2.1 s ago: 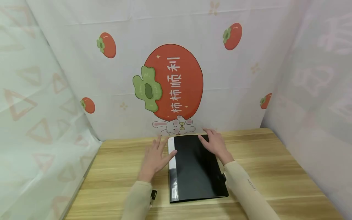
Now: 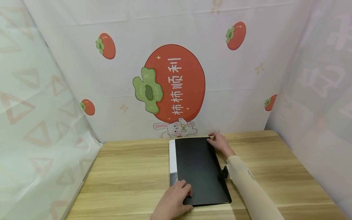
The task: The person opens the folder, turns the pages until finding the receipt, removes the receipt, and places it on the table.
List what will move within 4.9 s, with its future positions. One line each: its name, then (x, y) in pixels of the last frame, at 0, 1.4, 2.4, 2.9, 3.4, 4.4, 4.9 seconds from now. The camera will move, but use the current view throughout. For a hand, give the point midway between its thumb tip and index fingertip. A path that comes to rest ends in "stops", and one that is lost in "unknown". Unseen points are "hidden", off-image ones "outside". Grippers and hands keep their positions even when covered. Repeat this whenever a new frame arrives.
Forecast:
black folder: (197, 170) (198, 170) (195, 166) (192, 164) (190, 164) (170, 161) (165, 172)
left hand: (191, 206) (191, 206) (219, 204) (224, 202) (219, 199) (180, 190) (157, 187)
right hand: (209, 138) (209, 136) (202, 124) (197, 120) (198, 120) (212, 148) (213, 145)

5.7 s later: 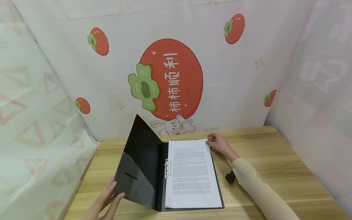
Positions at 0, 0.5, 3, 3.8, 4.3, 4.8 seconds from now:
left hand: (116, 193) (106, 194) (114, 210) (162, 185) (186, 187) (203, 201)
right hand: (208, 140) (208, 141) (206, 139) (206, 137) (204, 136) (197, 131)

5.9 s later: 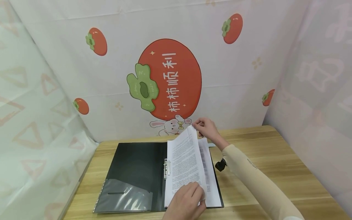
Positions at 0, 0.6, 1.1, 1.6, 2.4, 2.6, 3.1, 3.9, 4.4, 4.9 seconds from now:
printed white page: (185, 165) (186, 164) (183, 163) (180, 163) (167, 166) (164, 166) (157, 169) (155, 173) stops
printed white page: (209, 173) (209, 173) (209, 173) (209, 173) (209, 173) (209, 173) (209, 173) (209, 173) (195, 170) (199, 169)
left hand: (203, 201) (202, 196) (195, 194) (185, 193) (154, 187) (150, 189) (139, 195) (140, 207) (141, 209) (141, 210)
right hand: (193, 126) (192, 126) (198, 124) (208, 133) (214, 138) (215, 138) (216, 138) (209, 140) (208, 141) (206, 141)

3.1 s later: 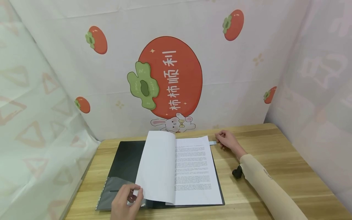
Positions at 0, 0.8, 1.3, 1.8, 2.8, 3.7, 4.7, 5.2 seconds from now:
printed white page: (194, 170) (194, 170) (194, 170) (193, 170) (193, 169) (193, 170) (189, 162) (183, 163)
left hand: (140, 193) (141, 205) (143, 207) (143, 208) (143, 208) (170, 190) (199, 188) (211, 191)
right hand: (217, 137) (210, 138) (209, 140) (207, 139) (206, 139) (205, 139) (193, 134) (185, 131)

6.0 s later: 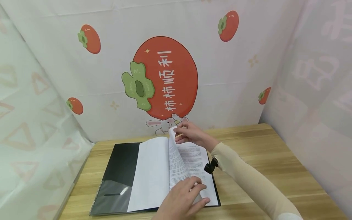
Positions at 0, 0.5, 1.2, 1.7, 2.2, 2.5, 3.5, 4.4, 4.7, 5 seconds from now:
printed white page: (178, 166) (178, 166) (178, 165) (178, 163) (175, 163) (170, 165) (154, 172) stops
left hand: (208, 196) (203, 196) (198, 195) (195, 195) (181, 192) (171, 188) (145, 196) (144, 201) (145, 201) (145, 197)
right hand: (175, 131) (173, 132) (176, 127) (184, 128) (192, 135) (197, 138) (202, 137) stops

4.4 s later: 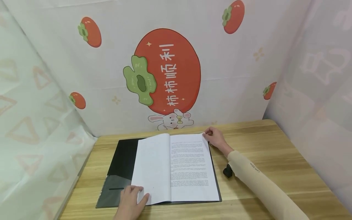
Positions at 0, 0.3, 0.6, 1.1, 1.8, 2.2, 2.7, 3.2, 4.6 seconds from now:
printed white page: (191, 167) (194, 168) (194, 168) (195, 167) (194, 165) (188, 160) (184, 158) (178, 160) (183, 160)
left hand: (146, 195) (147, 196) (147, 191) (151, 186) (179, 176) (190, 176) (204, 182) stops
right hand: (205, 134) (205, 135) (205, 133) (203, 132) (195, 131) (187, 131) (181, 131) (175, 130) (182, 118)

